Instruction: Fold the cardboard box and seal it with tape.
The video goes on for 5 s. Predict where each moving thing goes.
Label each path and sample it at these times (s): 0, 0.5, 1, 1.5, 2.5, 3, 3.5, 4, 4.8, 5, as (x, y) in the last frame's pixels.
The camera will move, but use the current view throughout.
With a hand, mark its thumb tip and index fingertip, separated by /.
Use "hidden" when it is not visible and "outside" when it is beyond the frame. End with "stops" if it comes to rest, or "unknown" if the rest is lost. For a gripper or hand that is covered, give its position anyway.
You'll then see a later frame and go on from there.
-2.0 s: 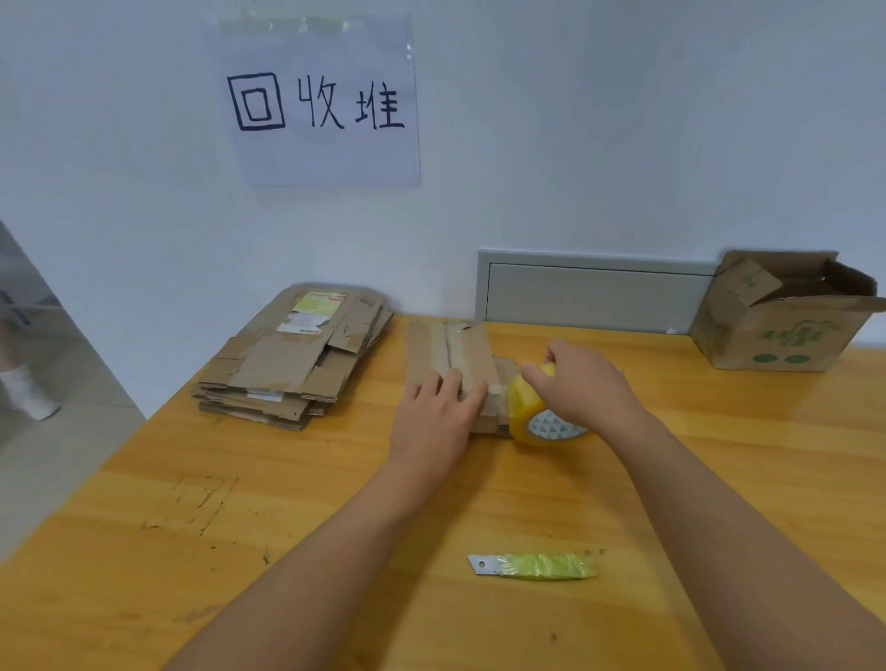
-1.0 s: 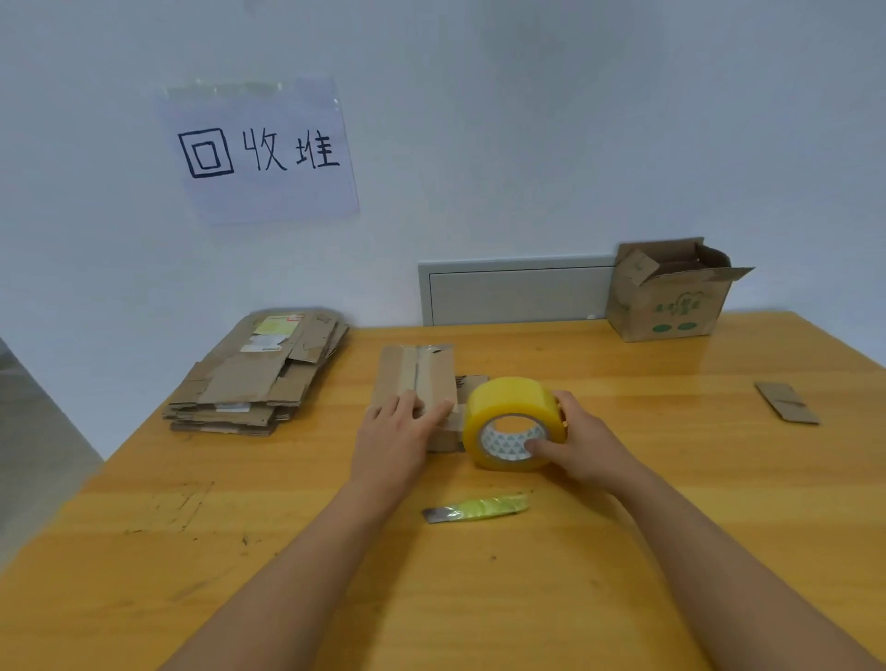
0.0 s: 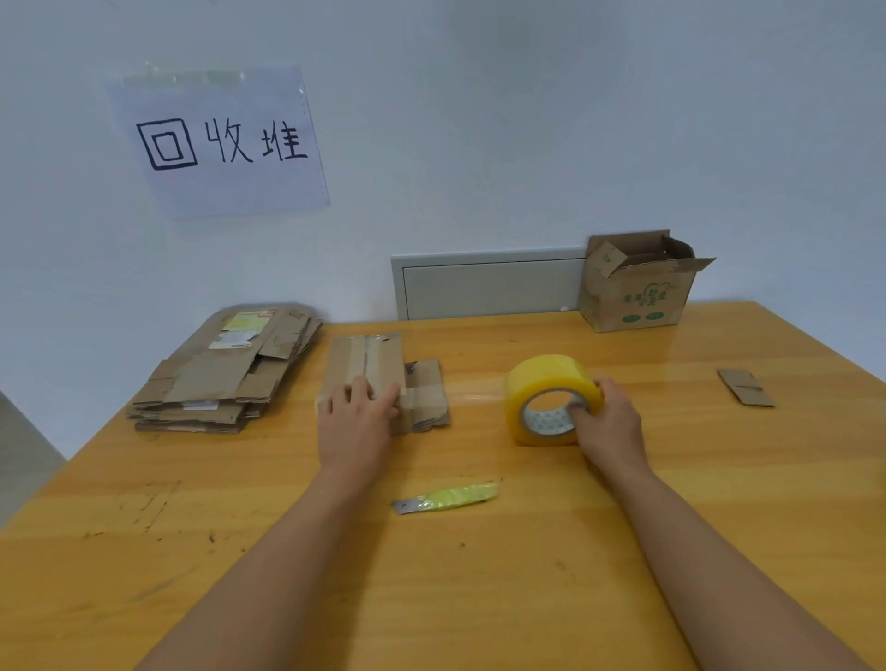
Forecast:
yellow tape roll: (552, 400) (549, 392) (513, 396) stops
blade with yellow-green taped handle: (446, 497) (446, 497) (450, 499) (440, 376) (437, 406) (438, 410) (434, 412) (429, 422) (424, 431) (416, 510)
left hand: (382, 412)/(386, 403) (376, 417)/(385, 388) (372, 418)/(386, 386) (387, 412)/(388, 389) (387, 412)/(387, 386) (385, 408)/(386, 387) (384, 408)/(385, 388) (381, 408)/(385, 388) (367, 406)/(378, 383) (363, 403)/(377, 380)
right hand: (569, 403)/(577, 384) (530, 413)/(539, 387) (452, 512)/(454, 492) (426, 379)/(421, 365) (414, 409)/(420, 399) (423, 422)/(414, 409) (420, 425)/(409, 409) (412, 434)/(403, 413) (432, 427)/(405, 425) (423, 505)/(417, 494)

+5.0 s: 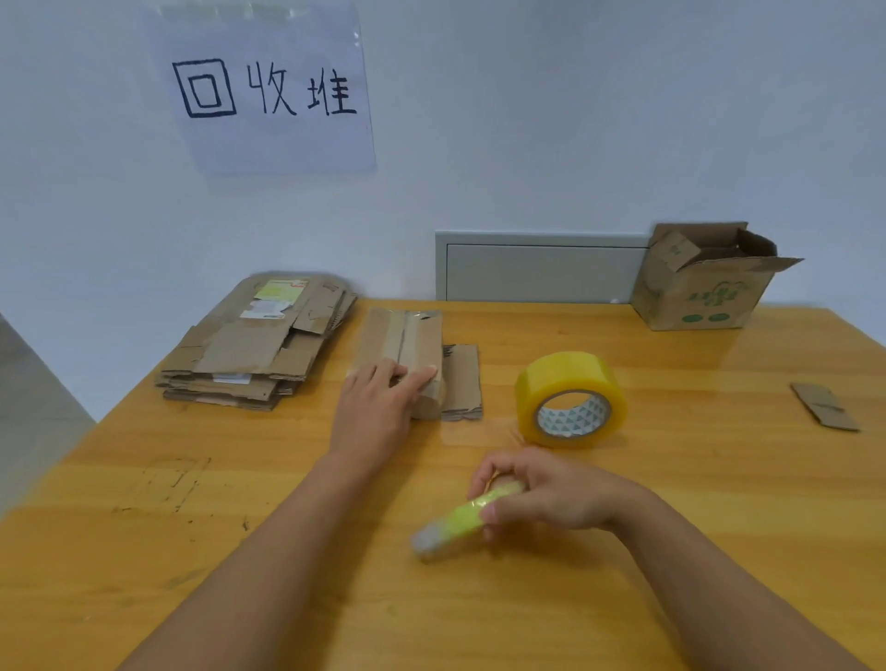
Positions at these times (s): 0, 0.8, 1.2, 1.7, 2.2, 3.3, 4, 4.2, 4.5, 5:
blade with yellow-green taped handle: (468, 517) (471, 550) stops
left hand: (407, 391)/(423, 367) (399, 388)/(370, 339) (367, 398)/(342, 359) (368, 399)/(370, 364) (377, 370)/(379, 395) (380, 384)/(382, 395) (373, 379)/(373, 388) (371, 381)/(370, 388) (362, 380)/(362, 382) (390, 396)/(354, 361)
right hand: (480, 514)/(473, 501) (424, 399)/(448, 350) (423, 408)/(439, 359) (438, 405)/(451, 359) (443, 391)/(463, 366) (455, 374)/(448, 391) (455, 377)/(459, 391) (455, 377)/(459, 391) (455, 378)/(456, 387) (457, 382)/(448, 387)

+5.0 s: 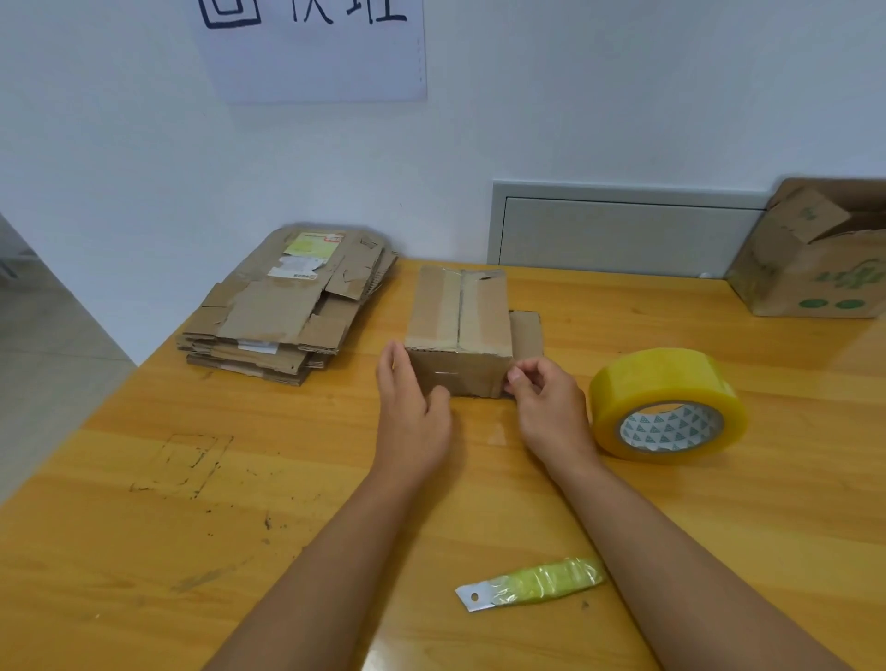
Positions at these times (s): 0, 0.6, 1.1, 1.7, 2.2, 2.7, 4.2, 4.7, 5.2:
small brown cardboard box: (460, 332) (460, 331) (459, 339) (461, 339) (455, 343) (458, 342) (486, 311) (454, 311) (456, 337)
left hand: (435, 382)/(393, 337) (443, 383)/(401, 325) (449, 362)/(451, 351) (441, 368)/(442, 358) (422, 373)/(423, 361) (446, 382)/(423, 360) (430, 309)/(419, 267) (473, 360)/(457, 373) (413, 355)/(421, 336)
right hand: (514, 369)/(503, 374) (509, 369)/(498, 365) (502, 367)/(493, 355) (507, 367)/(501, 346) (518, 363)/(510, 346) (494, 379)/(498, 355) (481, 383)/(506, 335) (481, 397)/(493, 327) (493, 371)/(487, 337)

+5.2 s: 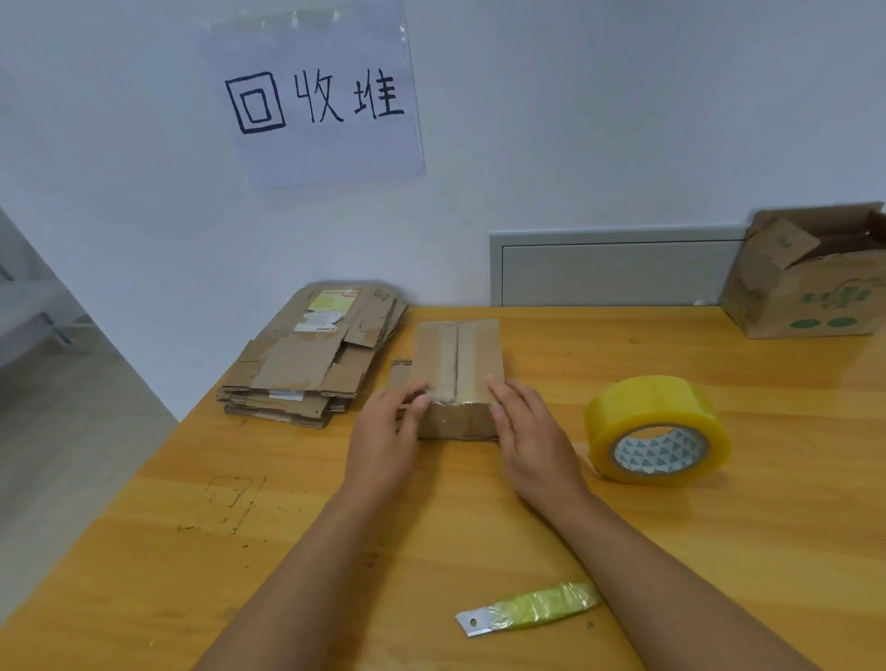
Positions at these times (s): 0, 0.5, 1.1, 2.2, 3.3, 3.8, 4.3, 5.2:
small brown cardboard box: (457, 378) (474, 374) stops
yellow tape roll: (658, 429) (658, 429) (658, 429) (627, 441) (632, 422) (618, 395) (603, 396) (607, 385)
left hand: (421, 395)/(428, 377) (435, 396)/(446, 377) (439, 413)/(447, 380) (517, 453)/(522, 447) (484, 440)/(490, 440) (442, 444)/(443, 434) (433, 383)/(435, 401) (436, 369)/(420, 367)
right hand: (494, 406)/(488, 375) (522, 391)/(511, 374) (509, 409)/(518, 354) (587, 393)/(624, 417) (619, 398)/(649, 410) (595, 363)/(624, 378) (589, 347)/(617, 376) (559, 354)/(587, 349)

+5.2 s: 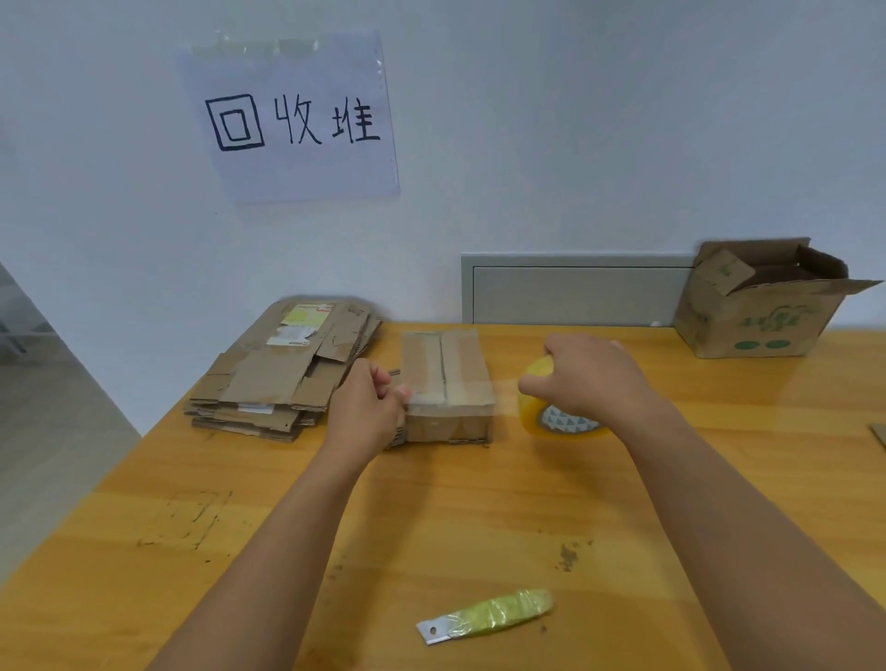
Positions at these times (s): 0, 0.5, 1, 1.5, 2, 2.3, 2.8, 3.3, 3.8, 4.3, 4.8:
small brown cardboard box: (447, 386) (447, 386) (447, 386) (443, 384) (444, 386) (447, 385) (443, 400) (442, 407) (429, 401) stops
yellow tape roll: (565, 400) (557, 409) (550, 413) (552, 413) (555, 409) (558, 407) (564, 428) (563, 431) (619, 428) (685, 430) (665, 429)
left hand: (405, 384)/(389, 381) (400, 386)/(382, 390) (402, 400)/(388, 401) (415, 427)/(427, 409) (488, 432)/(484, 387) (489, 421)/(474, 405) (484, 446)/(471, 420) (482, 441)/(467, 423) (468, 439)/(454, 421) (460, 429)/(450, 415) (452, 437)/(450, 401)
right hand: (520, 370)/(546, 366) (513, 380)/(541, 381) (505, 385)/(531, 384) (511, 384)/(536, 384) (528, 420)/(555, 355) (577, 419)/(592, 378) (589, 437)/(600, 432) (590, 445)/(603, 433) (653, 437)/(660, 413) (720, 439)/(752, 407) (489, 609)/(479, 576)

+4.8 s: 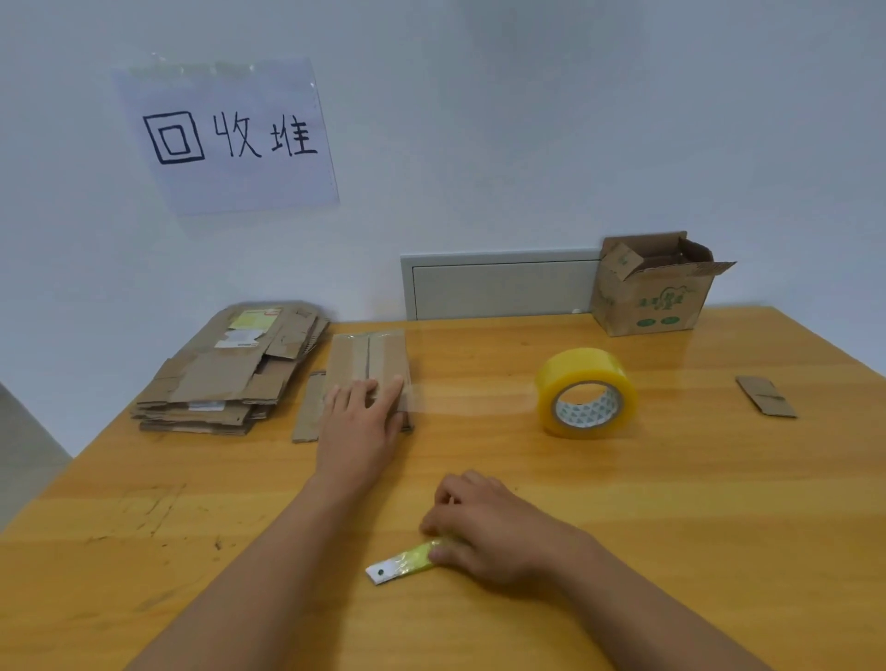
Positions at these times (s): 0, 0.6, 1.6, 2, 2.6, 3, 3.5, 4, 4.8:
yellow tape roll: (584, 392) (584, 392) (540, 384) (520, 388) stops
blade with yellow-green taped handle: (419, 556) (446, 354) (478, 351) (469, 364) (439, 411) (436, 412) (428, 428) (434, 511) (426, 516)
left hand: (395, 413)/(392, 382) (397, 417)/(395, 382) (389, 404)/(392, 381) (368, 407)/(387, 382) (365, 408)/(386, 381) (367, 407)/(391, 377) (366, 409)/(383, 381) (362, 408)/(370, 384) (352, 419)/(305, 372)
right hand: (428, 546)/(421, 524) (456, 344)/(437, 346) (484, 366)/(475, 339) (448, 367)/(456, 351) (428, 416)/(425, 395) (426, 418)/(423, 395) (415, 427)/(409, 412) (441, 511)/(436, 499) (375, 430)/(395, 375)

